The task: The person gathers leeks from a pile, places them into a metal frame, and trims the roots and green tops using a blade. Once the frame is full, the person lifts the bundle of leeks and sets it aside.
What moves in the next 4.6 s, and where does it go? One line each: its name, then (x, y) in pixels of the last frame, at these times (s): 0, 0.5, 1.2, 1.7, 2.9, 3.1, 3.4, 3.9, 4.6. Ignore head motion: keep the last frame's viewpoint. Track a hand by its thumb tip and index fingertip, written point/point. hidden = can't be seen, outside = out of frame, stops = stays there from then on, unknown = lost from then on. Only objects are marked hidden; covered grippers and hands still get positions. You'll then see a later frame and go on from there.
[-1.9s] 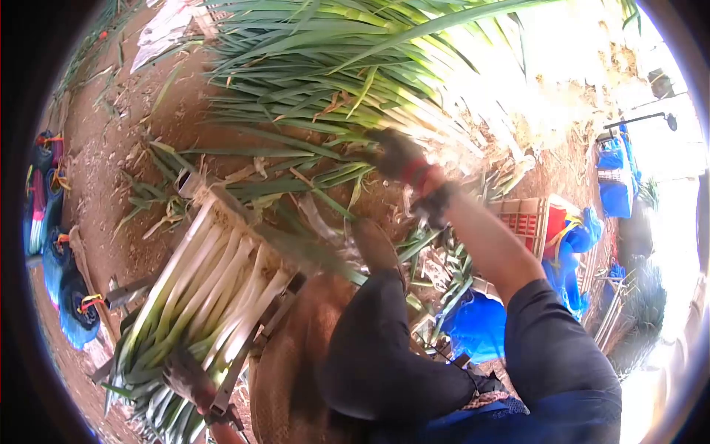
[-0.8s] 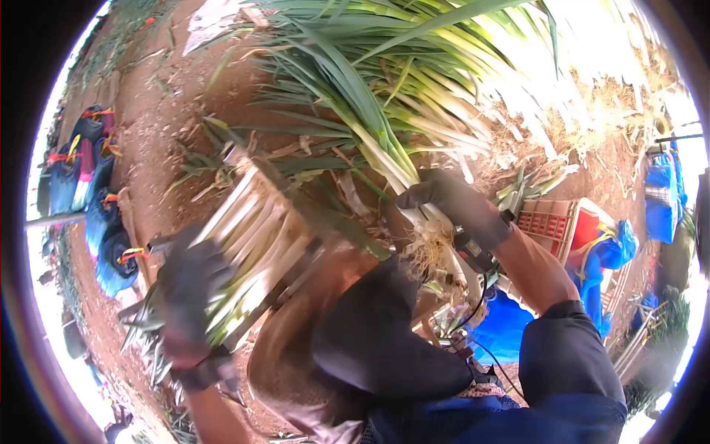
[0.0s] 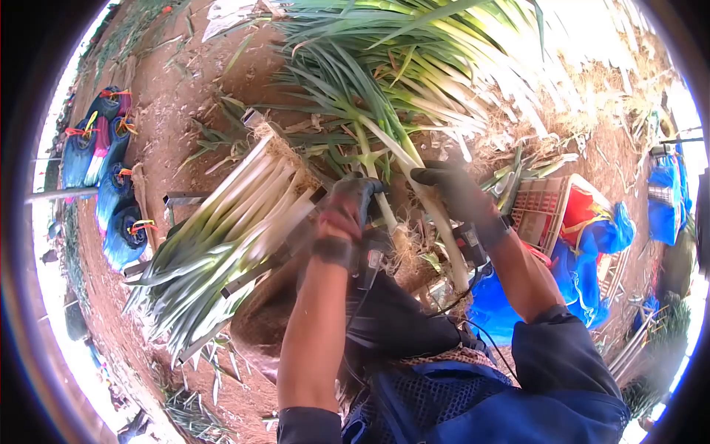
bunch of leeks: (383, 144) (372, 159) (391, 151) (402, 143) (276, 246) (124, 263) (159, 246) (207, 204) hidden
bunch of leeks: hidden hidden hidden hidden hidden hidden hidden (373, 74) (413, 71)
left hand: (374, 190)/(379, 181) (380, 178)/(391, 181) (412, 196)/(425, 199) (389, 167)/(409, 181) (195, 173)/(212, 120) (83, 296)/(76, 255) (159, 298)/(159, 281) (206, 223)/(199, 216) (202, 223)/(197, 220)
right hand: (413, 186)/(409, 177) (425, 190)/(416, 187) (429, 200)/(421, 189) (455, 194)/(441, 188) (526, 368)/(545, 279) (364, 277)/(311, 196) (231, 185)/(203, 184) (252, 187)/(246, 181) (468, 75)/(465, 66)

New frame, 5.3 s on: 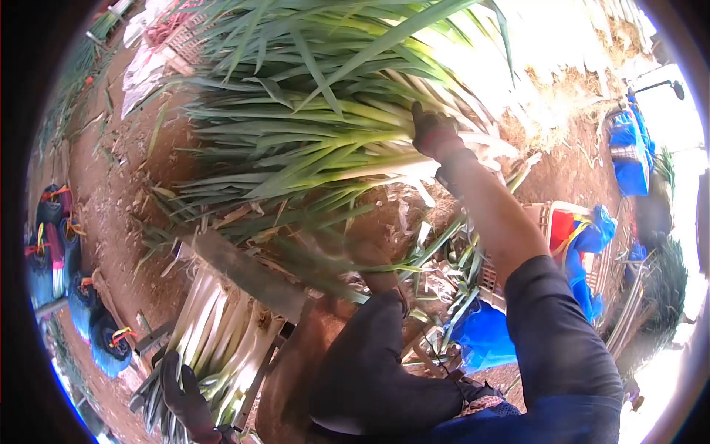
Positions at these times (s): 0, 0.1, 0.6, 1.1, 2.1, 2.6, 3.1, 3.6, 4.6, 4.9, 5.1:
bunch of leeks: (344, 142) (329, 164) (305, 246) (332, 271) (314, 343) (346, 309) outside (164, 376) (173, 345) stops
long green leek leaf: hidden hidden hidden hidden hidden hidden hidden hidden (178, 309) (169, 291) (106, 296)
left hand: (182, 370)/(172, 356) (185, 372)/(174, 354) (343, 247)/(355, 243) (332, 258)/(344, 250) (144, 314)/(145, 265) (299, 250)/(320, 224) unknown
right hand: (414, 134)/(415, 122) (411, 153)/(412, 141) (384, 311)/(374, 286) (412, 337)/(410, 314) (565, 423)/(572, 387) outside/(555, 442) outside (175, 319)/(158, 311) (198, 288)/(186, 278) stops

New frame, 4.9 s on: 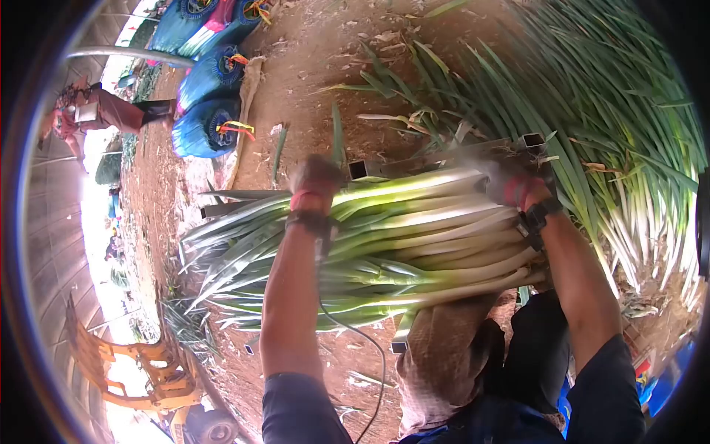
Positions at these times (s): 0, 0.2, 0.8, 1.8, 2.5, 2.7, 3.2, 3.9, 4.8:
bunch of leeks: (361, 193) (354, 195) (346, 201) (353, 199) hidden hidden hidden hidden hidden
bunch of leeks: hidden hidden hidden hidden (619, 203) (601, 201) (613, 212) (621, 349) (372, 267)
long green leek leaf: (337, 133) (263, 83) (306, 86) stops
left hand: (320, 169)/(314, 173) (261, 143)/(255, 149) (309, 189)/(305, 184) (278, 218)/(269, 204) (328, 195)/(320, 178) (322, 195)/(313, 177) (364, 233)/(342, 201) (636, 338)/(633, 328) (309, 315)/(325, 296)
right hand: (483, 178)/(466, 156) (486, 180)/(472, 158) (483, 185)/(468, 159) (485, 180)/(464, 159) (606, 233)/(609, 216) (623, 260)/(636, 239) (634, 279)/(637, 267) (602, 436)/(598, 426) (471, 272)/(457, 239)

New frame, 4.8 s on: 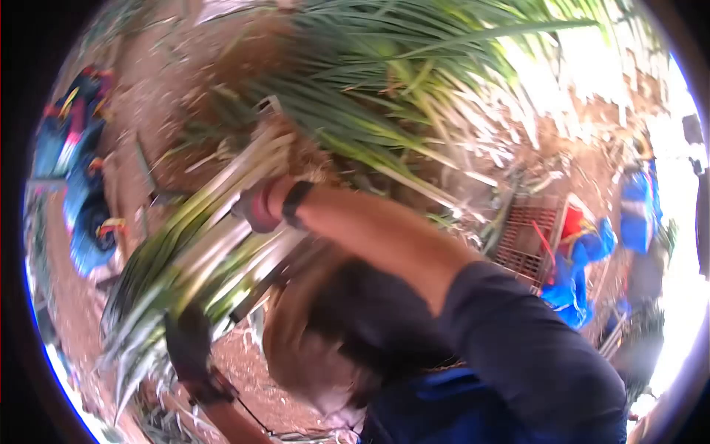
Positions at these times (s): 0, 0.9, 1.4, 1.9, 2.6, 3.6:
bunch of leeks: (194, 266) (219, 241) hidden hidden hidden hidden
bunch of leeks: (366, 150) (376, 153) (376, 163) (396, 160) (402, 205) (415, 186)
left hand: (158, 315)/(167, 300) (195, 268)/(184, 258) (192, 272)/(179, 260) (206, 239)/(201, 203) (421, 213)/(426, 214) (381, 172)/(391, 154)
right hand: (254, 228)/(235, 210) (444, 163)/(442, 153) (431, 193)/(432, 183) (444, 199)/(442, 208) (474, 251)/(458, 235) (517, 351)/(510, 282)

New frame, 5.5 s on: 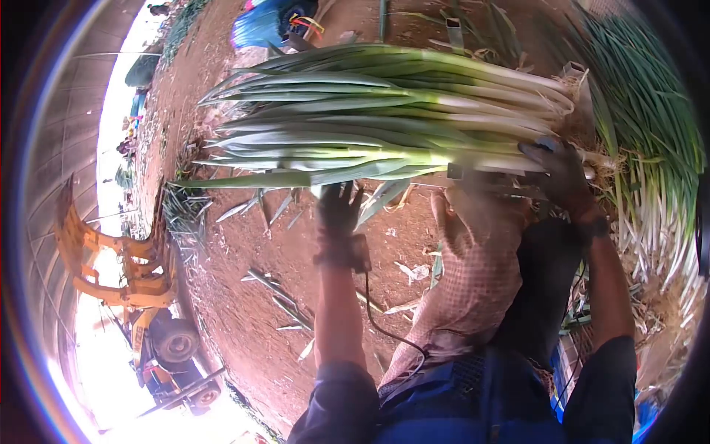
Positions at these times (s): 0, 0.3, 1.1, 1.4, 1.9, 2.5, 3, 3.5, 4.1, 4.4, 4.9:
bunch of leeks: (405, 158) (403, 153) (467, 158) (502, 149) (488, 151) (505, 154) hidden hidden hidden hidden hidden
bunch of leeks: hidden hidden hidden hidden (611, 153) (611, 153) (606, 163) (605, 182) (602, 180) (601, 189) (589, 213)
left hand: (357, 191)/(352, 180) (322, 175)/(319, 162) (288, 211)/(287, 203) (445, 168)/(454, 139) (443, 160)/(467, 143) (453, 164)/(459, 145) (453, 162)/(460, 145) (482, 170)/(471, 145) (425, 146)/(433, 118) (646, 243)/(636, 204) (605, 238)/(608, 233)
right hand: (533, 177)/(528, 147) (531, 175)/(527, 145) (527, 175)/(524, 156) (572, 166)/(575, 148) (564, 162)/(572, 142) (564, 166)/(563, 158) (634, 230)/(640, 234) (631, 240)/(635, 237) (620, 239)/(618, 237) (628, 258)/(624, 247) (615, 299)/(613, 284)

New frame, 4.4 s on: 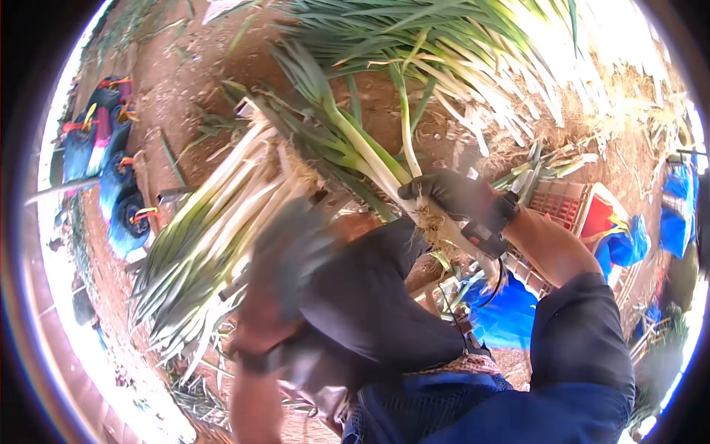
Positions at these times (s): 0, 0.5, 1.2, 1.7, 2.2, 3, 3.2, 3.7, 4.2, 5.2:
bunch of leeks: (366, 150) (384, 175) (396, 196) (393, 195) (403, 193) (404, 187) (408, 185) (366, 168) (187, 239) (212, 233)
left hand: (297, 244)/(292, 199) (385, 200)/(390, 188) (387, 188)/(386, 195) (392, 191)/(396, 191) (395, 189)/(394, 188) (471, 270)/(460, 260) (421, 232)/(438, 229) (193, 195)/(237, 124) (138, 290)/(146, 267) (147, 266)/(148, 263)
right hand: (412, 198)/(398, 194) (447, 241)/(430, 231) (453, 282)/(441, 280) (441, 287)/(427, 273) (468, 294)/(465, 283) (452, 271)/(436, 252) (475, 299)/(453, 275) (492, 376)/(489, 330) (221, 195)/(219, 179) (239, 159)/(238, 150)

